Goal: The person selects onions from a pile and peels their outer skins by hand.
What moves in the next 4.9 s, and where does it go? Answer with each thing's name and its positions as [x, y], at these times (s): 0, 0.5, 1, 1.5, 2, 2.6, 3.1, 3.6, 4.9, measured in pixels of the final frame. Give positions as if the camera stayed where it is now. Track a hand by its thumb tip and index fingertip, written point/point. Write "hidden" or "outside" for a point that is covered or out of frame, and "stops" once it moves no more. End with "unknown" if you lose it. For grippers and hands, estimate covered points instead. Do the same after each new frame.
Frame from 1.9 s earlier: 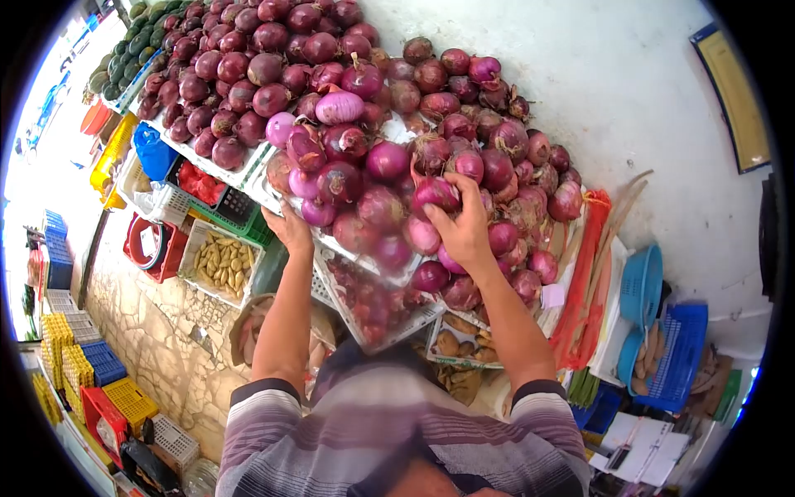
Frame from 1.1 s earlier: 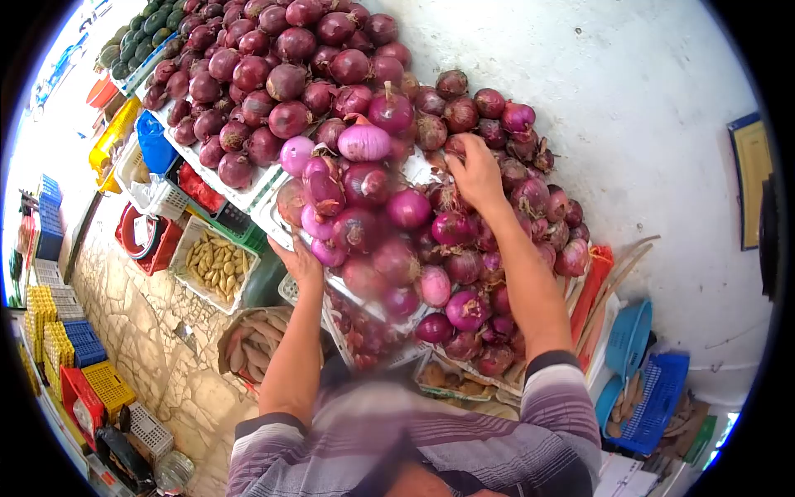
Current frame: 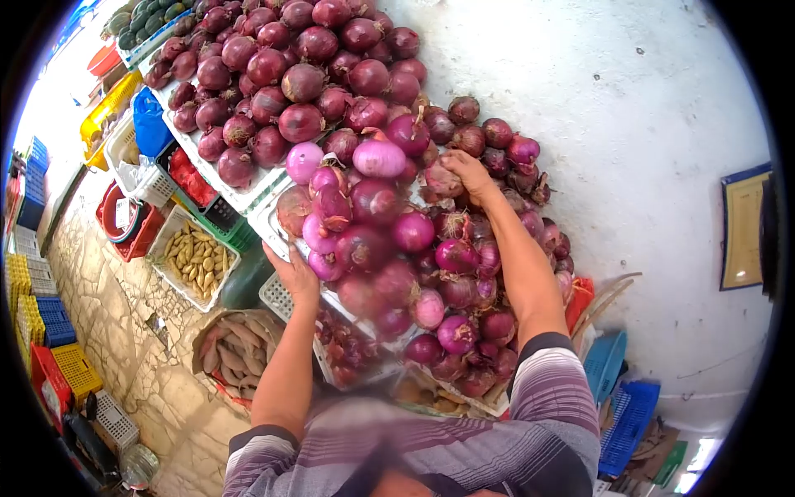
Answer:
large pale pink onion: [443, 178] [500, 185] [424, 188] [448, 187] stops
small bright purple-red onion: [523, 150] [523, 150] [523, 150] [521, 145] [465, 161] [431, 194] stops
rough brownish onion: [523, 176] [523, 176] [523, 176] [523, 176] [523, 176] [521, 172] [498, 175] [437, 301] [372, 390]
left hand: [291, 247]/[266, 240] [290, 245]/[264, 238] [289, 244]/[264, 237] [289, 245]/[265, 238] [290, 244]/[266, 236] [290, 247]/[266, 240] [290, 245]/[267, 237] [287, 271]/[262, 259] [350, 345]/[357, 353]
right hand: [443, 156]/[438, 155] [533, 174]/[495, 166] [456, 179]/[458, 174] [508, 146]/[537, 139] [491, 150]/[487, 145] [483, 164]/[507, 154] [526, 164]/[496, 158] [475, 295]/[438, 284] [389, 380]/[368, 372]

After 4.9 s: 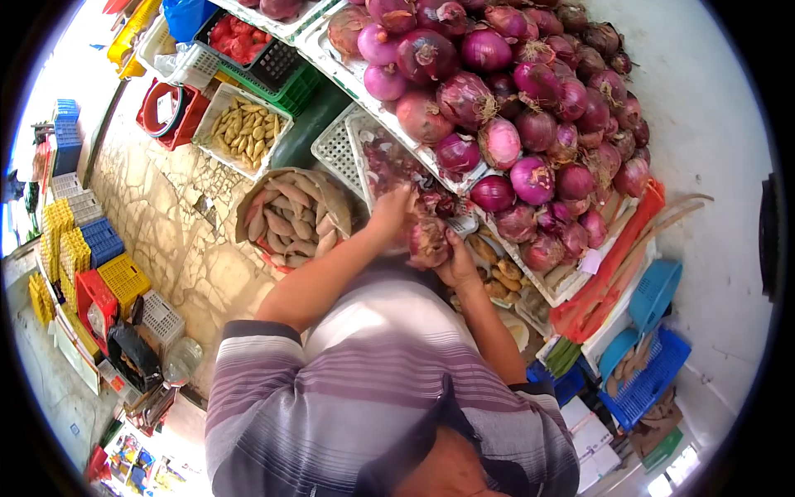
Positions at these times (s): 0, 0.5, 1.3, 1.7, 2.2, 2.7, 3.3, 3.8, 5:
rough brownish onion: [427, 240] [431, 226] [415, 222] [417, 212] [413, 202] hidden hidden hidden hidden
dull reddish-brown onion: [577, 15] [577, 15] [577, 15] [577, 15] [577, 15] [577, 15] [570, 13] outside [523, 25]
large dark red onion: [601, 39] [601, 39] [601, 39] [601, 39] [601, 39] [601, 39] [601, 39] [601, 39] [580, 84]
left hand: [407, 185]/[414, 198] [421, 190]/[416, 180] [411, 215]/[416, 192] [416, 215]/[407, 183] [338, 91]/[318, 82] [337, 4]/outside [335, 0]/outside [336, 1]/outside outside
right hand: [448, 228]/[425, 218] [456, 209]/[422, 205] [429, 215]/[415, 204] [431, 211]/[421, 200] [428, 230]/[432, 199] [619, 94]/[623, 82] [561, 13]/[570, 5] outside [628, 75]/[586, 43]

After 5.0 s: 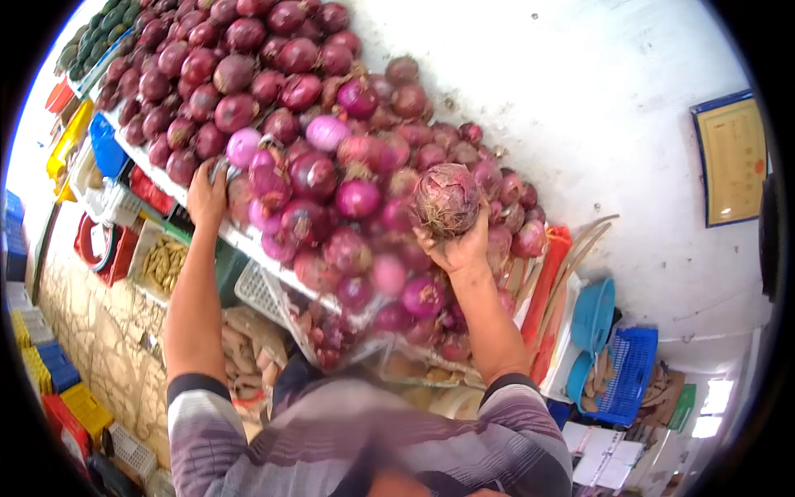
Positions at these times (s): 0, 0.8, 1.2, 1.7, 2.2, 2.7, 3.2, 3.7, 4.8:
large dark red onion: [446, 200] [335, 318] [339, 339] [338, 337] [354, 340] [361, 344] [356, 350] [358, 352] [345, 354]
left hand: [221, 167]/[213, 160] [336, 335]/[329, 311] [327, 325]/[333, 318] [321, 322]/[335, 324] [339, 325]/[351, 328] [361, 349]/[351, 325] [336, 342]/[322, 323] [339, 344]/[354, 338] [328, 337]/[343, 341]
right hand: [483, 186]/[437, 173] [335, 349]/[342, 318] [330, 370]/[348, 328] [361, 360]/[358, 342] [348, 365]/[362, 331] [366, 352]/[364, 342] [372, 352]/[358, 348] [369, 359]/[344, 367] [379, 355]/[379, 345]

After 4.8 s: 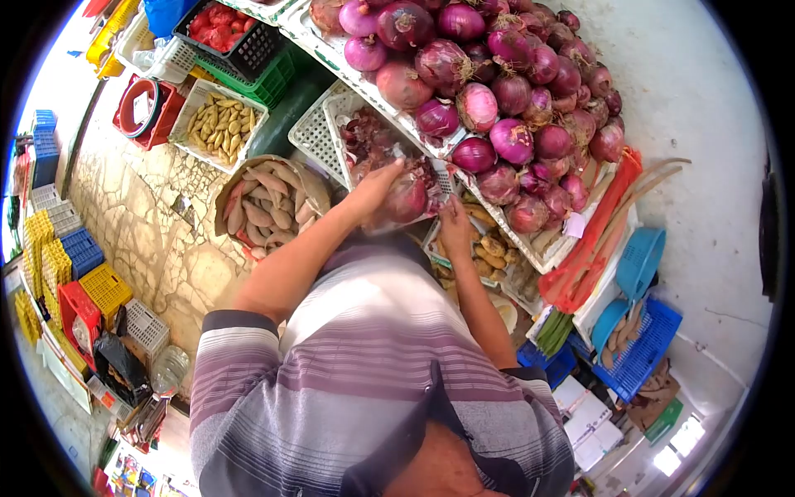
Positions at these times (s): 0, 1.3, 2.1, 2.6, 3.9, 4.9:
large dark red onion: [406, 196] [411, 194] [407, 194] [408, 198] [388, 213] [405, 199]
left hand: [398, 162]/[412, 173] [394, 167]/[397, 164] [412, 181]/[411, 177] [412, 184]/[409, 174] [377, 173]/[406, 185] [409, 214]/[410, 178]
right hand: [445, 204]/[445, 196] [417, 215]/[431, 180] [432, 202]/[436, 179] [431, 207]/[438, 186] [440, 198]/[439, 190] [427, 202]/[424, 182]

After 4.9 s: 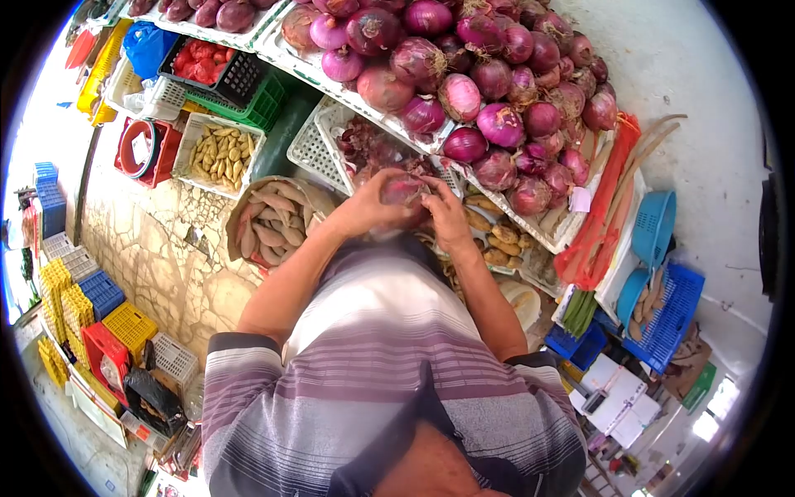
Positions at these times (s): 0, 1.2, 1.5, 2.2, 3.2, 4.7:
left hand: [407, 213]/[404, 178] [410, 224]/[410, 180] [400, 192]/[395, 170] [395, 184]/[395, 174] [416, 207]/[398, 174] [414, 213]/[402, 184]
right hand: [424, 198]/[418, 179] [434, 184]/[417, 180] [437, 178]/[426, 180] [438, 179]/[434, 181] [427, 198]/[417, 183] [426, 196]/[428, 187]

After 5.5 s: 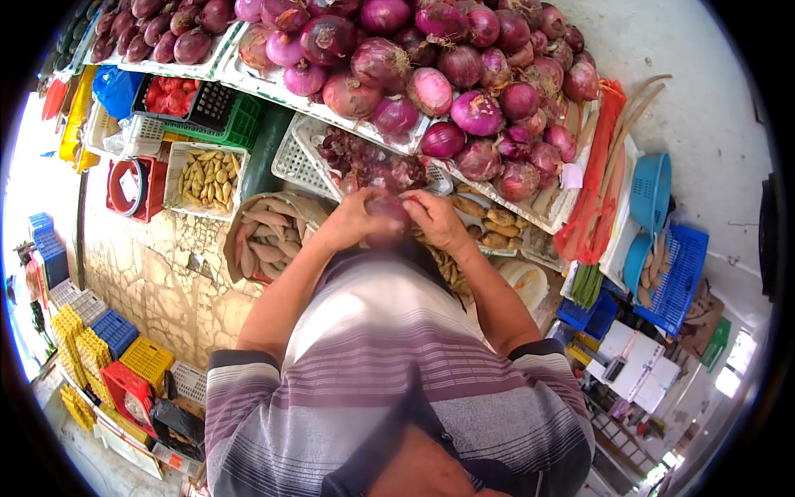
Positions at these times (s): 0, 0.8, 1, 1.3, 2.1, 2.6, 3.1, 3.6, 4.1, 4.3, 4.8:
large dark red onion: [388, 215] [379, 213] [374, 212] [366, 208] [374, 190] [377, 188] [380, 189] [376, 200] [371, 202] [371, 200] [367, 192]
left hand: [398, 228]/[386, 202] [377, 222]/[381, 188] [363, 207]/[373, 186] [355, 197]/[373, 184] [384, 214]/[361, 167] [387, 211]/[359, 166] [389, 212]/[363, 170] [387, 225]/[369, 183] [383, 224]/[367, 187] [383, 222]/[365, 185] [381, 214]/[363, 166]
right hand: [408, 204]/[404, 196] [410, 206]/[407, 199] [408, 209]/[408, 200] [420, 193]/[418, 180] [391, 198]/[389, 175] [393, 189]/[386, 173] [391, 196]/[389, 175] [390, 202]/[391, 190] [383, 199]/[384, 193] [384, 194]/[384, 189] [396, 180]/[389, 172]

